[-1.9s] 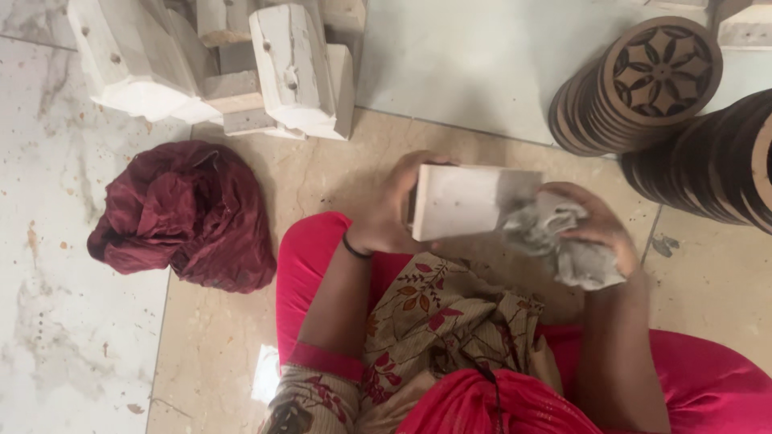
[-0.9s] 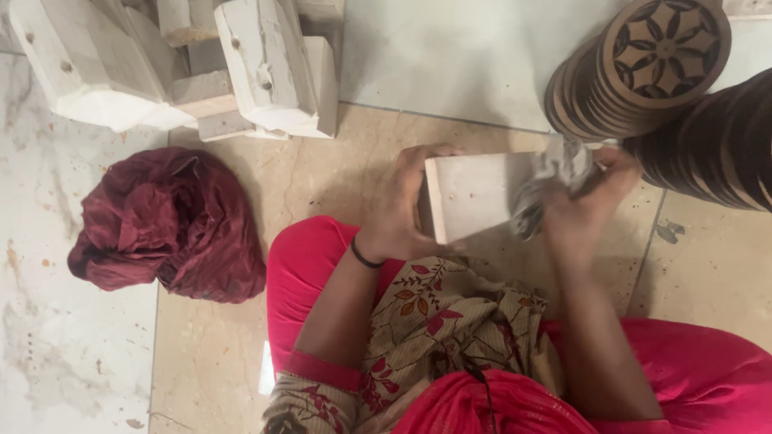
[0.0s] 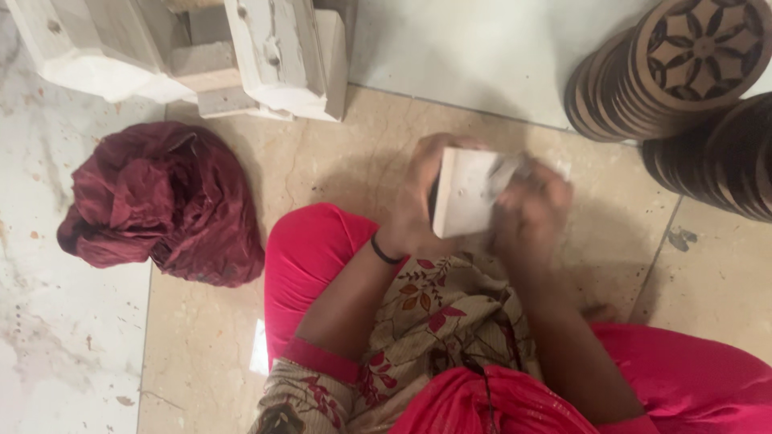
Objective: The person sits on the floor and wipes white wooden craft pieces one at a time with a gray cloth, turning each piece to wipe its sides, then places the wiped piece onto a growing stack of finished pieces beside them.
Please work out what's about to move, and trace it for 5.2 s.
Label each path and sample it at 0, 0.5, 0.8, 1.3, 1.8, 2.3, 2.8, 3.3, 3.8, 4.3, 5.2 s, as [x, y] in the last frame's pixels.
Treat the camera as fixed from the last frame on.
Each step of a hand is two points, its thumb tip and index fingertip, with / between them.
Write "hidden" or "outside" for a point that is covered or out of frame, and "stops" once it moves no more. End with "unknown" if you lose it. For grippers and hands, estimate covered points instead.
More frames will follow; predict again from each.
white wooden craft piece: [489, 193] [495, 184] [503, 192] [504, 203] [493, 183] [501, 181] [489, 176] [496, 179] [496, 177] [505, 195] [499, 167]
gray cloth: [507, 181] [494, 186] [545, 177] [543, 171] [506, 173] [487, 188] [505, 149] [562, 155] [545, 159] [502, 180] [579, 167]
left hand: [476, 230]/[469, 152] [472, 211]/[458, 140] [485, 237]/[474, 147] [489, 252]/[492, 161] [471, 229]/[467, 133] [469, 228]/[467, 133] [468, 222]/[462, 131] [475, 222]/[465, 132] [478, 228]/[470, 130] [493, 228]/[479, 146] [485, 213]/[444, 148]
right hand: [506, 186]/[507, 185] [491, 200]/[489, 196] [550, 160]/[551, 151] [555, 157]/[560, 152] [501, 177]/[506, 178] [489, 203]/[488, 202] [506, 174]/[512, 155] [559, 150]/[581, 122] [542, 151]/[548, 146] [495, 194]/[503, 180] [601, 138]/[610, 130]

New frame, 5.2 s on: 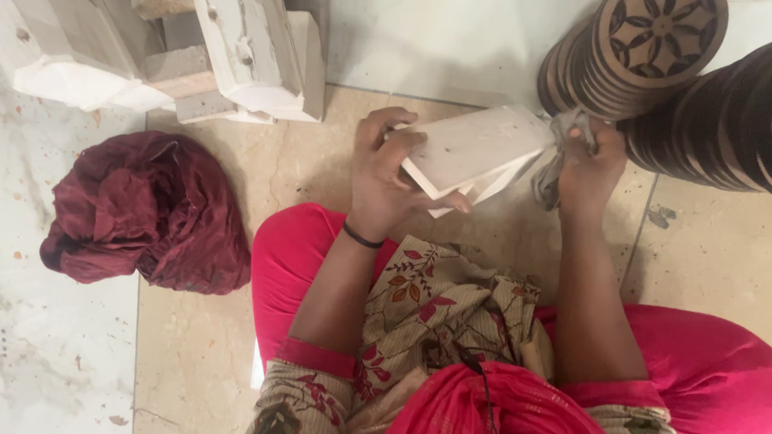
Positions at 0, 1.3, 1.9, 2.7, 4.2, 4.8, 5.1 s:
white wooden craft piece: [476, 154] [459, 175] [475, 166] [466, 150] [473, 143] [492, 142] [489, 135]
gray cloth: [558, 154] [526, 170] [562, 140] [509, 146] [501, 150] [510, 148] [485, 183]
left hand: [466, 201]/[421, 139] [442, 161]/[394, 163] [442, 146]/[396, 154] [402, 123]/[384, 143] [402, 125]/[399, 129] [434, 139]/[425, 131] [419, 120]/[408, 119]
right hand: [577, 124]/[585, 116] [519, 147]/[526, 136] [557, 129]/[570, 116] [493, 189]/[472, 183] [486, 170]/[525, 157] [476, 175]/[484, 144] [490, 207]/[479, 191]

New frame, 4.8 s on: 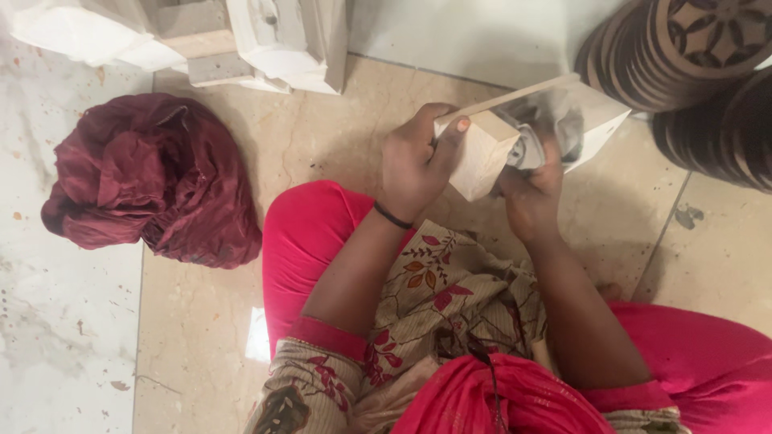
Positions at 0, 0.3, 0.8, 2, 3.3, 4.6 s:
white wooden craft piece: [525, 127] [521, 119] [534, 122] [508, 109] outside outside
gray cloth: [539, 135] [507, 170] [490, 165] [537, 172] [533, 166] [536, 191]
left hand: [463, 120]/[452, 110] [447, 98]/[434, 96] [461, 110]/[448, 106] [435, 96]/[428, 102] [149, 23]/outside [512, 157]/[521, 144]
right hand: [499, 162]/[512, 128] [511, 195]/[500, 178] [485, 193]/[470, 182] [538, 180]/[536, 175] [530, 138]/[551, 123] [528, 166]/[532, 137]

